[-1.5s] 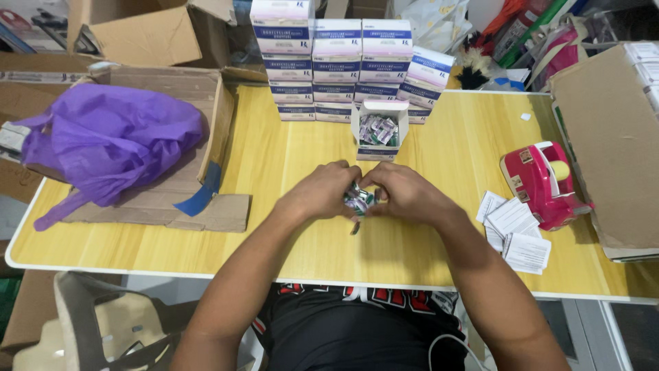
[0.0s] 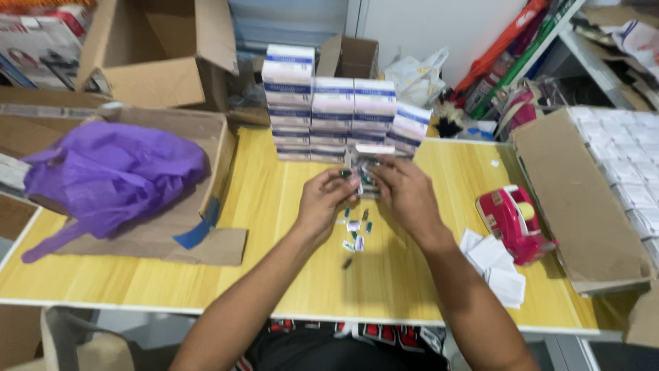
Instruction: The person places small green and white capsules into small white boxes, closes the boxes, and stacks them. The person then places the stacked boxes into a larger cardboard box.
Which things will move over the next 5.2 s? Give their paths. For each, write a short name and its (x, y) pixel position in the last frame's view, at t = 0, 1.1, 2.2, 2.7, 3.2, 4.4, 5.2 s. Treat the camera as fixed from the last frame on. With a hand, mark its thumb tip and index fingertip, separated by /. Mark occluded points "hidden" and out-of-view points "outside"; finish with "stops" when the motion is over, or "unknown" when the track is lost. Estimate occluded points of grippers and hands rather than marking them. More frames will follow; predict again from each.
left hand: (353, 185)/(352, 175) (359, 188)/(356, 175) (354, 180)/(353, 175) (354, 182)/(352, 180) (359, 183)/(354, 170) (353, 215)/(355, 208) (369, 180)/(367, 170)
right hand: (377, 178)/(373, 165) (373, 179)/(374, 170) (371, 185)/(371, 175) (377, 181)/(379, 174) (373, 183)/(373, 175) (368, 218)/(367, 212) (374, 226)/(373, 216)

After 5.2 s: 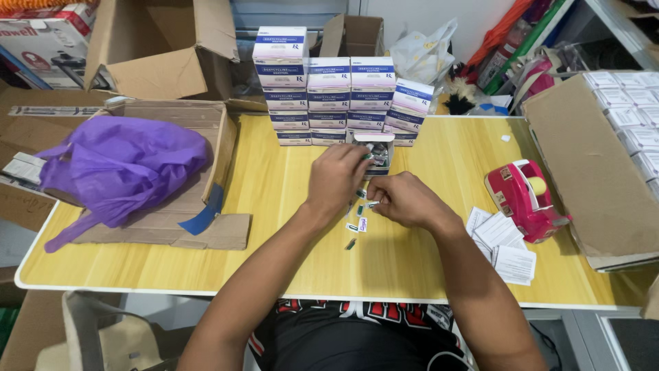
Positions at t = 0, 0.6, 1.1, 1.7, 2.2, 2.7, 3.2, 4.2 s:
left hand: (369, 161)/(366, 151) (356, 157)/(349, 150) (362, 159)/(368, 144) (344, 156)/(347, 146) (343, 165)/(355, 152) (354, 166)/(356, 142) (339, 155)/(332, 126) (352, 238)/(339, 211)
right hand: (376, 208)/(375, 198) (378, 169)/(374, 159) (389, 157)/(389, 152) (391, 155)/(389, 148) (395, 165)/(379, 154) (376, 163)/(373, 146) (390, 161)/(385, 148) (355, 210)/(352, 202)

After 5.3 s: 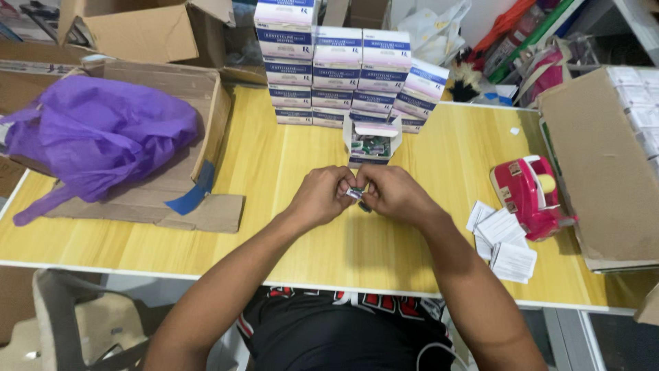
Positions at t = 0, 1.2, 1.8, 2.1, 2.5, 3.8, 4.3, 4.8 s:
small bunch of green and white capsules: (356, 194) (360, 185) (376, 138) hidden hidden hidden hidden hidden
left hand: (354, 197)/(351, 187) (353, 179)/(354, 168) (373, 125)/(375, 115) (377, 125)/(379, 117) (377, 135)/(377, 126) (346, 186)/(346, 185) (351, 193)/(345, 185) (343, 188)/(350, 184)
right hand: (365, 192)/(364, 184) (374, 196)/(369, 187) (387, 143)/(388, 131) (385, 127)/(387, 119) (390, 134)/(386, 124) (363, 188)/(358, 183) (364, 197)/(357, 186) (373, 193)/(365, 187)

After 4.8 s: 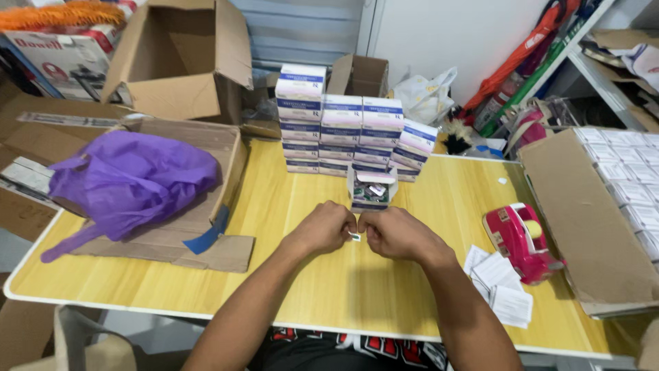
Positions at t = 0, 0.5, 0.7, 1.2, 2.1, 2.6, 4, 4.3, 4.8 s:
green and white capsule: (354, 236) (359, 233) (360, 234) (360, 231) (368, 230) hidden hidden hidden hidden
left hand: (346, 233)/(352, 230) (350, 230)/(356, 231) (350, 229)/(357, 231) (352, 228)/(357, 229) (359, 228)/(364, 227) (371, 192)/(372, 181) (362, 199)/(363, 180) (357, 197)/(355, 176) (362, 193)/(354, 180)
right hand: (374, 238)/(366, 233) (376, 236)/(371, 231) (371, 235)/(368, 231) (393, 197)/(380, 185) (393, 201)/(381, 184) (386, 195)/(386, 186) (386, 200)/(382, 187) (378, 199)/(378, 187) (382, 197)/(383, 188)

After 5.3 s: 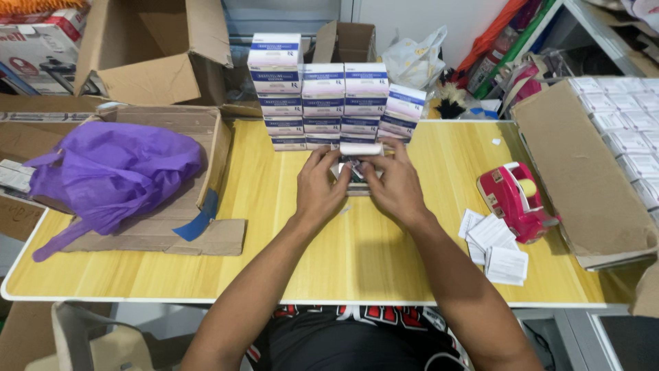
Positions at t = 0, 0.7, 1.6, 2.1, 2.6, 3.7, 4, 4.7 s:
small white and blue medicine box: (357, 170) (353, 171) (348, 184) (350, 182) (348, 184) (351, 181) (350, 176) (349, 188)
left hand: (347, 165)/(341, 151) (348, 172)/(335, 140) (335, 170)/(348, 162) (341, 184)/(345, 169) (341, 201)/(348, 166) (347, 202)/(351, 166) (343, 197)/(345, 181) (340, 207)/(332, 192)
right hand: (369, 167)/(361, 155) (364, 170)/(372, 148) (370, 188)/(357, 168) (365, 193)/(360, 183) (367, 191)/(363, 178) (370, 197)/(366, 189) (364, 205)/(363, 192) (377, 186)/(372, 165)

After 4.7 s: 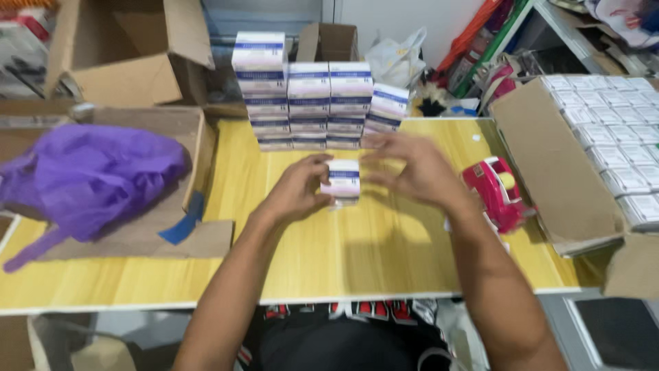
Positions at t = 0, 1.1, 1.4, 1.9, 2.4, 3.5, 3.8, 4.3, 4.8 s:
small white and blue medicine box: (341, 181) (418, 68) (389, 78) stops
purple bag: (95, 175) (95, 175) (95, 175) (95, 175) (93, 183) (272, 115) (378, 178) (453, 221) (487, 226)
left hand: (332, 200)/(323, 186) (288, 93)/(251, 57) (283, 101)/(223, 42) (286, 110)/(233, 65) (163, 184)/(115, 167) (259, 133)/(257, 116) (381, 197)/(375, 144) (459, 250)/(456, 209) (481, 229)/(480, 220)
right hand: (368, 176)/(362, 156) (425, 90)/(439, 56) (389, 106)/(400, 64) (381, 129)/(413, 71) (387, 93)/(427, 40) (294, 198)/(303, 149) (394, 213)/(390, 132) (444, 237)/(455, 229) (485, 245)/(507, 213)

